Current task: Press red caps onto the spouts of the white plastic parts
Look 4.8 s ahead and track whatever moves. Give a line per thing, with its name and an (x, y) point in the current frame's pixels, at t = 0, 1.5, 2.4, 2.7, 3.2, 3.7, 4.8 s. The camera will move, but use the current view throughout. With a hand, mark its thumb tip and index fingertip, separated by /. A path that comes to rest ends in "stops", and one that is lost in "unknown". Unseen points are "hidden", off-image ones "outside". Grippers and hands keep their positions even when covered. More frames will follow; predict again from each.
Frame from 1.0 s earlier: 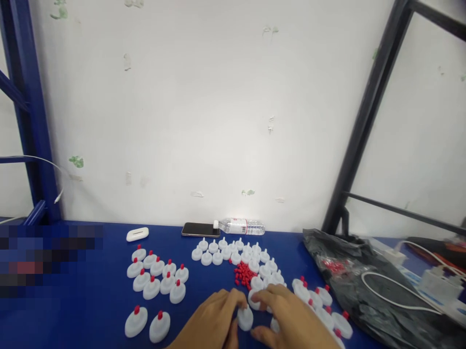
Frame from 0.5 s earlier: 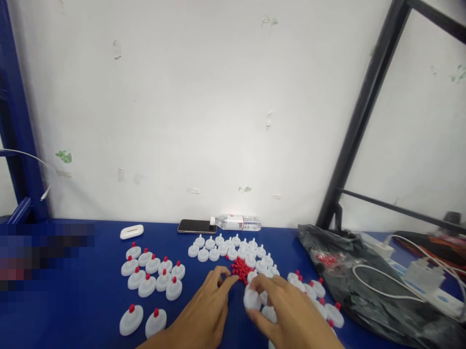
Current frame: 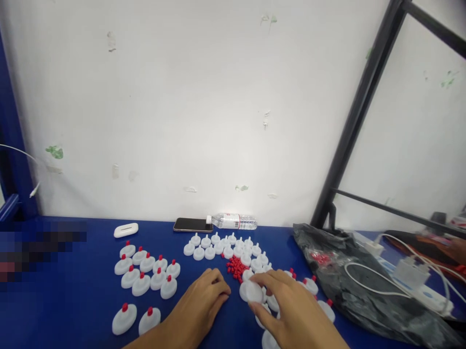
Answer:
white plastic spouted part: (253, 292) (230, 275) (276, 252) (312, 250) (351, 343) (336, 329) (332, 328)
white plastic spouted part: (270, 341) (270, 341) (270, 341) (270, 341) (270, 341) (270, 341) (245, 334)
small red cap: hidden (227, 286) (270, 261) hidden hidden hidden (335, 318)
left hand: (224, 292)/(232, 299) (231, 281)/(221, 270) (228, 281)/(230, 282) (230, 317)/(242, 307) (231, 305)/(243, 281) (229, 295)/(240, 284) (241, 326)/(250, 330)
right hand: (259, 300)/(248, 281) (235, 295)/(219, 268) (271, 262)/(269, 243) (306, 251)/(305, 251) (345, 320)/(348, 334) (326, 303)/(326, 308) (249, 347)/(244, 329)

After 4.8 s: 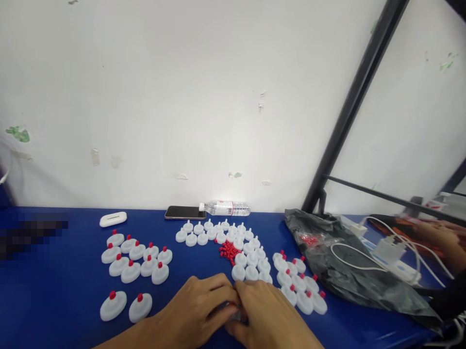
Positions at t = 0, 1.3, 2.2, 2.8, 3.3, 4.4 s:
white plastic spouted part: (234, 314) (235, 275) (221, 261) (258, 243) hidden (291, 321)
small red cap: hidden (221, 276) (239, 261) (251, 250) hidden hidden
left hand: (232, 307)/(239, 310) (228, 276)/(229, 278) (222, 262)/(217, 244) (212, 272)/(222, 278) (217, 290)/(235, 268) (221, 277)/(227, 278)
right hand: (238, 325)/(234, 309) (239, 286)/(228, 259) (222, 280)/(210, 253) (251, 249)/(251, 230) (290, 283)/(287, 287) (279, 295)/(268, 281)

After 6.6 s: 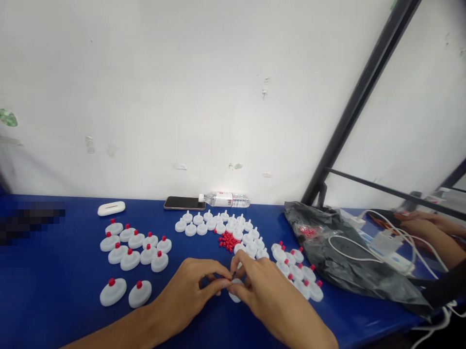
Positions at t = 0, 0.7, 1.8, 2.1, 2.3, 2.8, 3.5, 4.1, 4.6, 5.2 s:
white plastic spouted part: (236, 290) (230, 277) (222, 279) (231, 296) (233, 297) (230, 301) stops
white plastic spouted part: (237, 263) (237, 263) (237, 263) (237, 263) (237, 263) (237, 263) (242, 274) (251, 282) (246, 282) (233, 278)
small red cap: (230, 279) (224, 285) (230, 285) (232, 285) (237, 289) (233, 292) stops
left hand: (230, 278)/(234, 286) (235, 297)/(239, 256) (235, 277)/(230, 286) (211, 267)/(225, 250) (212, 274)/(226, 247) (214, 275)/(233, 250) (218, 271)/(234, 261) (218, 271)/(232, 268) (215, 271)/(232, 269) (220, 276)/(227, 275)
right hand: (237, 289)/(232, 277) (239, 289)/(216, 255) (221, 297)/(217, 286) (235, 308)/(230, 295) (239, 305)/(232, 290) (246, 262)/(238, 253) (249, 266)/(246, 271) (257, 270)/(251, 277) (248, 270)/(242, 272) (233, 268)/(226, 278)

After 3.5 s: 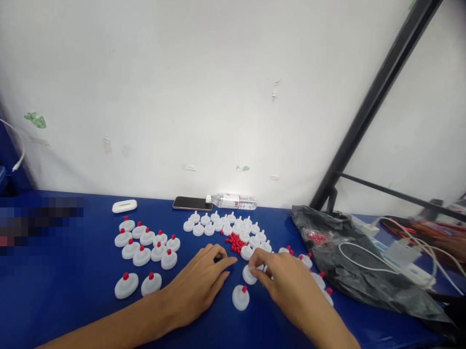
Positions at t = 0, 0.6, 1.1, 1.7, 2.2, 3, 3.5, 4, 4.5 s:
white plastic spouted part: (250, 275) (258, 284) (253, 284) (241, 278) (239, 278) (236, 267) (238, 259) (225, 266) (223, 268)
small red cap: hidden hidden hidden hidden hidden hidden (231, 268) (232, 281) (230, 280)
left hand: (226, 271)/(241, 262) (226, 270)/(240, 269) (223, 271)/(239, 270) (228, 276)/(235, 276) (227, 273)/(231, 273) (229, 268)/(240, 269) (231, 271)/(238, 270) (237, 286)/(238, 241) (235, 286)/(237, 244)
right hand: (257, 268)/(254, 273) (264, 272)/(259, 279) (256, 272)/(250, 273) (240, 269)/(234, 278) (241, 282)/(232, 261) (237, 276)/(233, 264) (241, 263)/(230, 254) (239, 275)/(211, 263) (236, 272)/(208, 264)

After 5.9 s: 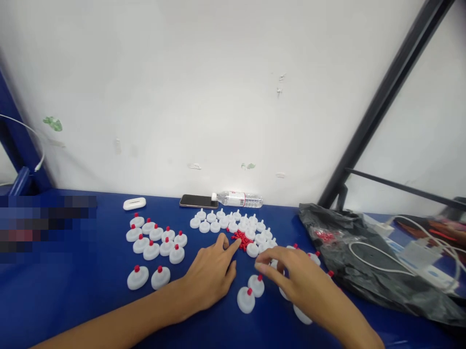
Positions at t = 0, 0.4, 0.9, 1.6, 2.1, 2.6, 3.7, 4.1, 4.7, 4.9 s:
white plastic spouted part: hidden (260, 266) (252, 249) (247, 256) (245, 250) (237, 259) (226, 266) (221, 264) stops
white plastic spouted part: hidden (274, 272) (274, 272) hidden hidden hidden (277, 270) (253, 262) (235, 256) (235, 255)
small red cap: hidden hidden hidden (240, 257) (243, 262) (240, 271) hidden hidden (224, 257) (224, 257)
left hand: (232, 261)/(241, 243) (231, 261)/(242, 251) (236, 263)/(241, 267) (240, 258)/(244, 260) (243, 265)/(239, 239) (248, 278)/(253, 253) (233, 251)/(239, 259) (230, 257)/(241, 252) (236, 260)/(241, 251) (236, 259)/(241, 251)
right hand: (259, 265)/(255, 264) (266, 260)/(262, 262) (262, 246)/(262, 251) (244, 259)/(239, 246) (250, 257)/(234, 236) (243, 264)/(224, 251) (283, 262)/(276, 258) (258, 255)/(252, 257) (251, 251)/(247, 260) (252, 252)/(245, 257)

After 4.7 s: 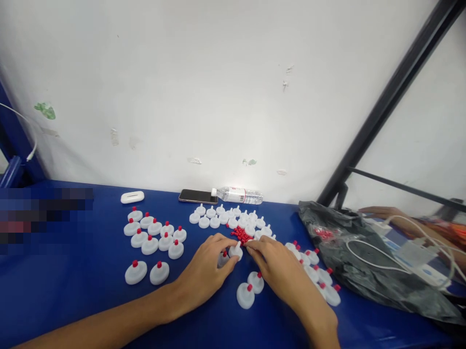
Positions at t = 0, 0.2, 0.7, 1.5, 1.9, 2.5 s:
left hand: (236, 256)/(241, 248) (236, 255)/(242, 248) (235, 252)/(240, 245) (241, 255)/(246, 246) (242, 257)/(242, 234) (244, 260)/(256, 238)
right hand: (252, 248)/(247, 256) (252, 249)/(245, 254) (252, 254)/(244, 253) (248, 242)/(246, 241) (245, 246)/(244, 246) (243, 247)/(245, 245)

